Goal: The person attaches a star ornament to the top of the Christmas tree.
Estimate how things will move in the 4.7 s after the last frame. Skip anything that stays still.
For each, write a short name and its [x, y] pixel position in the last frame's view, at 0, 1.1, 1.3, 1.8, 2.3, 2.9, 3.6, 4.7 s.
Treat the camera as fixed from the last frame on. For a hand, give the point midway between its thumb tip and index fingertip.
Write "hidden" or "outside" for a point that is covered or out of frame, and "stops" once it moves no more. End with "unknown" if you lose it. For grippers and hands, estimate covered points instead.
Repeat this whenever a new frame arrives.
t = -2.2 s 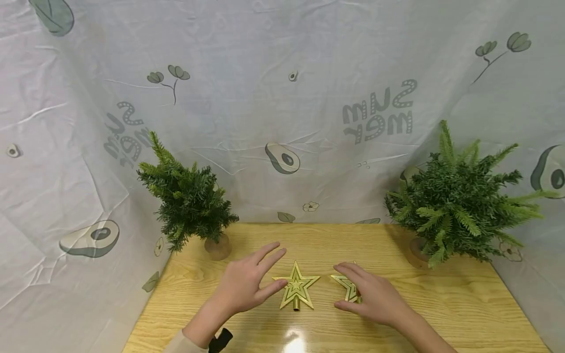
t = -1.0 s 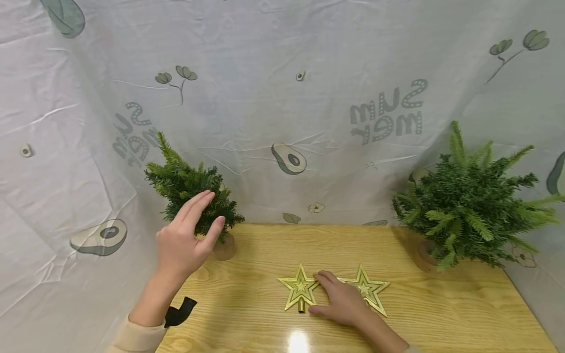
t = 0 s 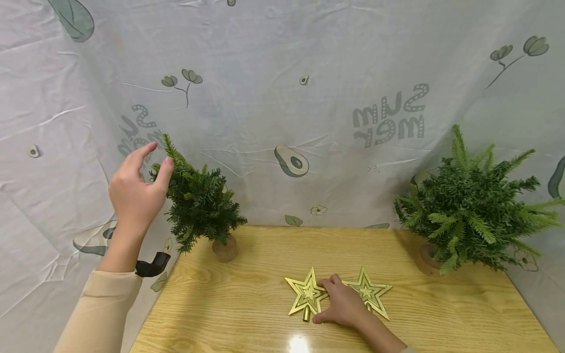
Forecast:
small dark green Christmas tree: [203, 204] [202, 204] [202, 204] [202, 204] [203, 204] [207, 207] [226, 212] [273, 213]
gold star tree topper: [308, 293] [311, 292] [314, 290] [323, 279] [333, 273] [345, 270] [355, 273] [364, 273]
left hand: [168, 151] [178, 147] [178, 147] [177, 148] [177, 148] [180, 150] [205, 152] [265, 152]
right hand: [318, 301] [322, 288] [326, 286] [340, 277] [351, 272] [365, 270] [376, 273] [389, 274]

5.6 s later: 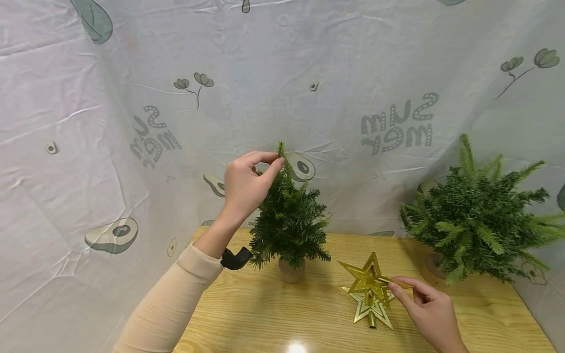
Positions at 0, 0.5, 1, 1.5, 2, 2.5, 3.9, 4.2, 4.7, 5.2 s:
gold star tree topper: [371, 279] [371, 278] [372, 276] [373, 273] [374, 270] [377, 266] [375, 219] [366, 205] [345, 185] [322, 156]
left hand: [287, 158] [282, 161] [271, 168] [259, 180] [256, 186] stops
right hand: [395, 280] [396, 281] [398, 278] [399, 276] [404, 275] [407, 268] [408, 217] [400, 202] [380, 182] [354, 150]

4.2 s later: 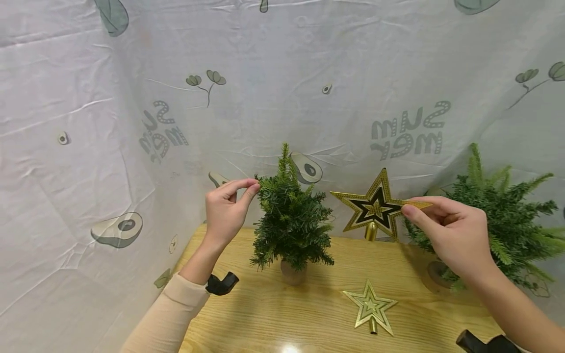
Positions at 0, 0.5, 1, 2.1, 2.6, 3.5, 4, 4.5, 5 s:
gold star tree topper: [376, 210] [356, 189] [335, 159] [301, 107] [288, 103] [279, 122] [280, 121] stops
left hand: [264, 184] [265, 184] [264, 185] [263, 186] [263, 186] [263, 186] [261, 185] [259, 184] [250, 184]
right hand: [410, 208] [391, 187] [367, 154] [332, 102] [318, 97] [307, 114] [309, 115] [326, 102] [367, 102]

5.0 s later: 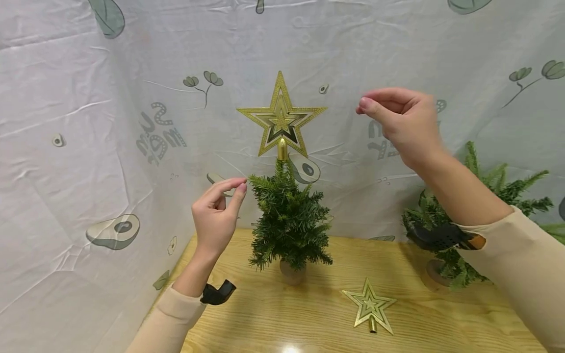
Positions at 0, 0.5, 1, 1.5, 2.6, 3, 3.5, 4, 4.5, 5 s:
left hand: [250, 185] [262, 202] [309, 247] [343, 285] [368, 302] [368, 304] [369, 305] [367, 305] [365, 298] [365, 297]
right hand: [364, 103] [413, 127] [471, 136] [514, 160] [525, 176] stops

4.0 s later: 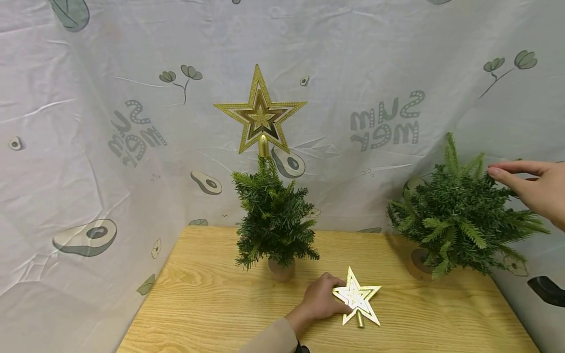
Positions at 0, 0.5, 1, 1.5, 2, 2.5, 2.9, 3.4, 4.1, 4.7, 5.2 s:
bushy Christmas tree with light tips: [458, 217] [458, 217] [458, 217] [459, 216] [459, 217] [458, 218] [451, 220] [431, 222] [402, 225] [384, 228] [379, 230]
gold star tree topper: [356, 296] [355, 296] [354, 296] [354, 297] [354, 299] [351, 301] [344, 302] [341, 307] [343, 314] [348, 317] [357, 322]
left hand: [355, 297] [353, 290] [352, 290] [353, 292] [352, 294] [348, 297] [343, 297] [341, 300] [337, 299] [339, 299] [343, 298]
right hand: [501, 164] [498, 163] [499, 167] [496, 168] [495, 169] [492, 171] [487, 171] [466, 175] [426, 182] [405, 187] [399, 189]

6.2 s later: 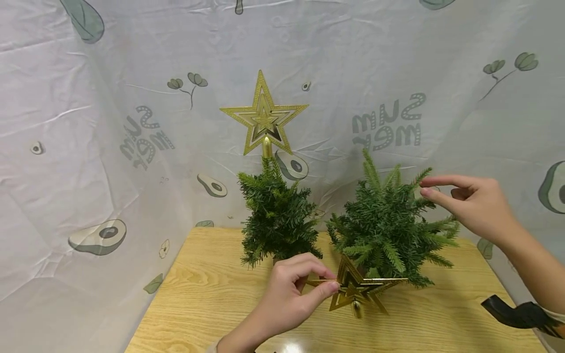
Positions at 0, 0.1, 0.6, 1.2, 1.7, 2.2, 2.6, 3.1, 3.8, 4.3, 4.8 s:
gold star tree topper: [353, 287] [353, 286] [353, 274] [356, 254] [360, 243] [369, 231] [378, 218] [388, 199] [398, 170] [405, 157] [410, 154]
left hand: [342, 285] [342, 283] [343, 270] [345, 249] [349, 240] [359, 228] [368, 215] [377, 194] [386, 164] [394, 152] [400, 148]
right hand: [428, 189] [432, 192] [446, 208] [446, 228] [449, 226] [453, 227] stops

